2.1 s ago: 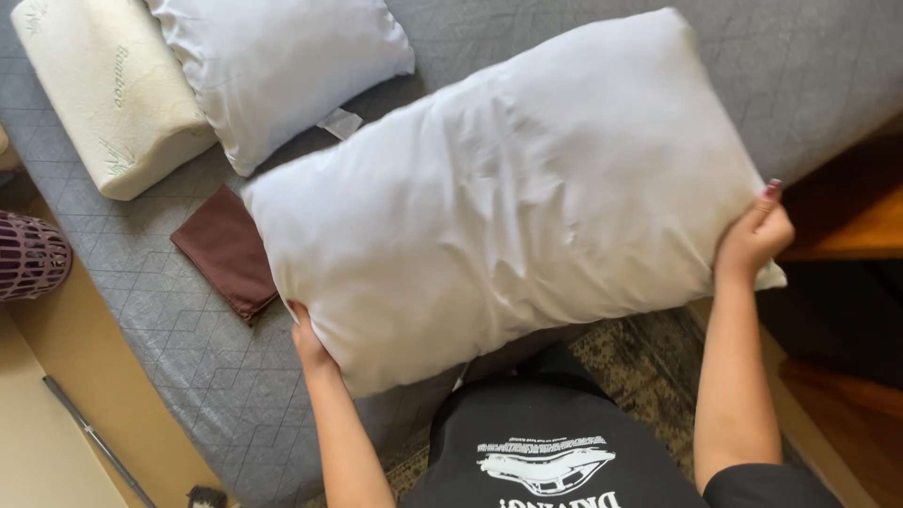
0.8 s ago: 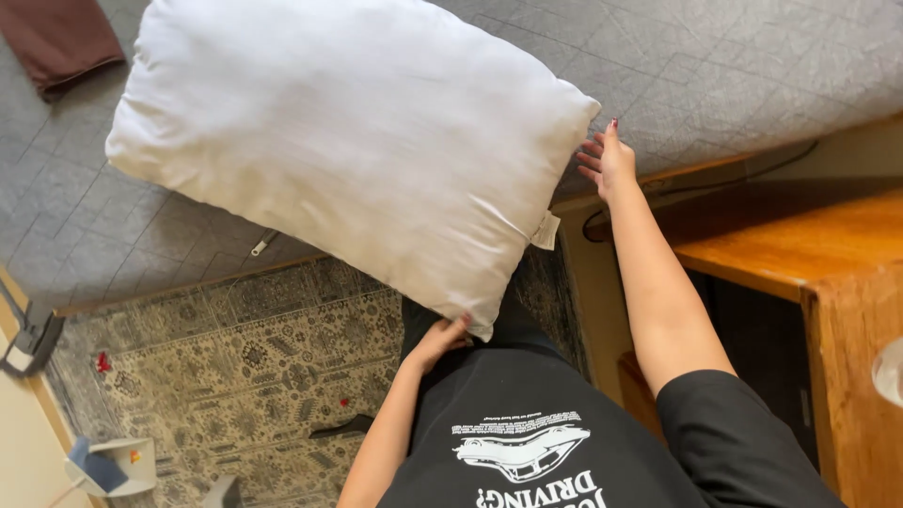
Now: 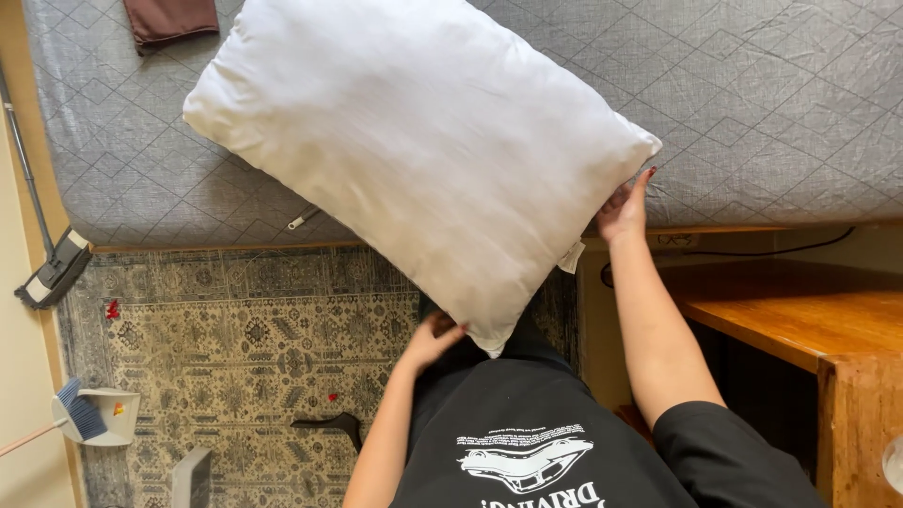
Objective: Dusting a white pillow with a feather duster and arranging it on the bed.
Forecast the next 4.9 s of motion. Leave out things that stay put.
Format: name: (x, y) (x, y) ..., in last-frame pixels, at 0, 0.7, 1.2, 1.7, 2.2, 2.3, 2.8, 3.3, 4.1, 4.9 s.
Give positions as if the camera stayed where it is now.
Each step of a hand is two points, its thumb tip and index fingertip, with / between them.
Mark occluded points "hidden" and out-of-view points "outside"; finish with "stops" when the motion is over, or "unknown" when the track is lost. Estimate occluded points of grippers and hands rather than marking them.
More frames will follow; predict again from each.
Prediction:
white pillow: (420, 148) (425, 163) (441, 159) (661, 57) outside outside outside (887, 25) outside outside
left hand: (464, 330)/(449, 312) (340, 234)/(358, 231) (312, 225)/(350, 221) (464, 97)/(499, 99) outside outside outside/(807, 11) outside (688, 78)/(689, 101) (678, 105)/(672, 126)
right hand: (649, 172)/(616, 167) (525, 70)/(548, 71) (505, 61)/(542, 98) outside outside outside outside outside outside (823, 198)/(831, 206)

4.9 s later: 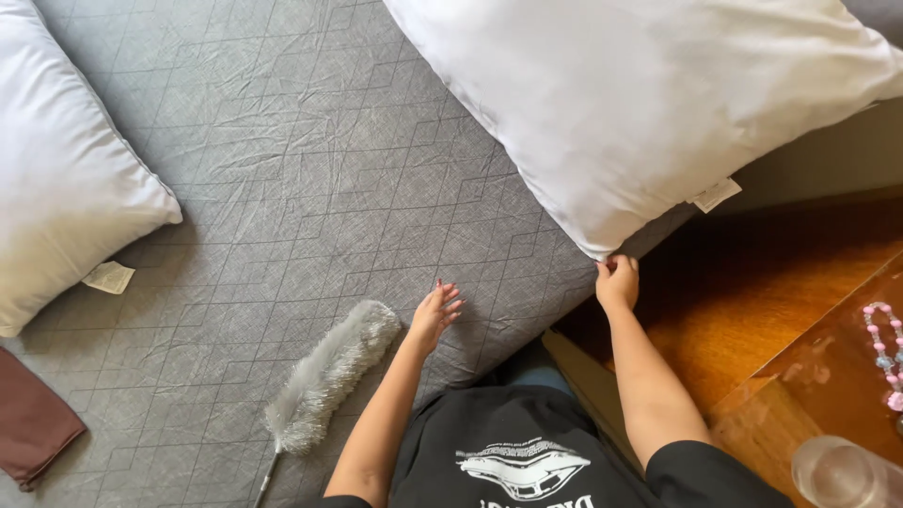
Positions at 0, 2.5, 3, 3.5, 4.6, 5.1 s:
white pillow: (635, 71) (586, 20) outside (617, 16) (596, 141) (572, 139)
left hand: (437, 281)/(452, 282) outside outside (376, 80)/(395, 81) (539, 274)/(550, 277) (511, 256)/(508, 260)
right hand: (596, 258)/(606, 259) outside unknown

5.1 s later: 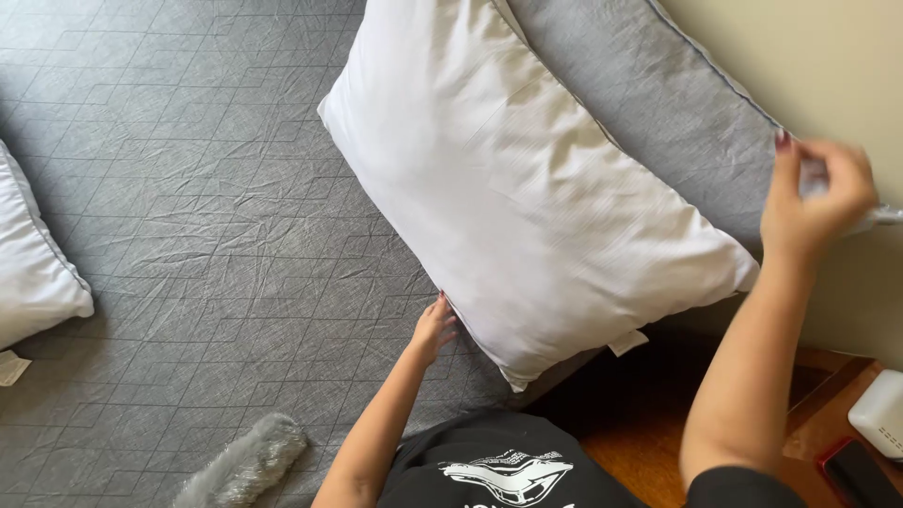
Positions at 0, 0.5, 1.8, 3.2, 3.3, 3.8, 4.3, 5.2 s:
white pillow: (508, 198) (500, 212) (502, 201) (489, 203) (486, 206) (489, 205) (471, 194) (446, 180)
large gray pillow: (663, 106) (644, 104) (672, 108) (661, 115) stops
left hand: (443, 298)/(446, 303) (436, 299)/(447, 308) (442, 289)/(454, 299) (438, 298)/(450, 306) (438, 302)/(452, 310) (428, 314)/(449, 320) (420, 307)/(442, 316) (417, 292)/(445, 302)
right hand: (777, 159)/(785, 159) (722, 51)/(722, 63) outside (604, 131)/(610, 88) (604, 133)/(611, 87) (594, 105)/(577, 75) (536, 75)/(529, 28) (480, 55)/(475, 43)

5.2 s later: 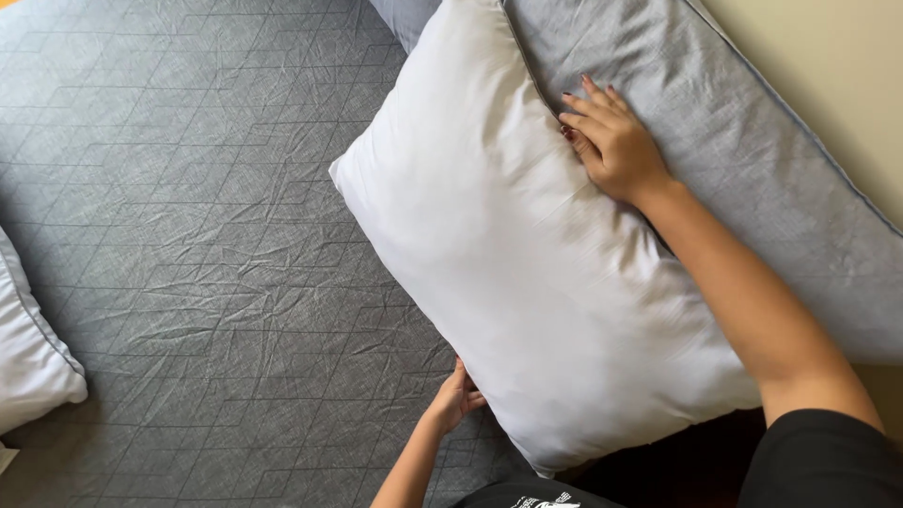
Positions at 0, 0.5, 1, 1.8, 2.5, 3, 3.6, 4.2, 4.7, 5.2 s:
white pillow: (522, 261) (534, 302) (555, 356) (593, 298) (609, 349) (620, 299) (606, 271) (643, 282) (636, 323) (587, 306)
left hand: (458, 356)/(482, 364) (458, 378)/(471, 384) (477, 430)/(476, 432) (562, 475)/(548, 471) (527, 386)/(516, 384) (608, 124)/(592, 85) (568, 40)/(554, 26) (574, 15)/outside (603, 121)/(597, 71) (475, 339)/(463, 316)
right hand: (566, 136)/(560, 122) (579, 174)/(576, 181) (664, 304)/(666, 290) (857, 414)/(829, 426) (653, 308)/(693, 274) (747, 419)/(800, 399) (757, 274)/(767, 266) (777, 296)/(802, 284) (754, 425)/(809, 400) (716, 440)/(786, 430)

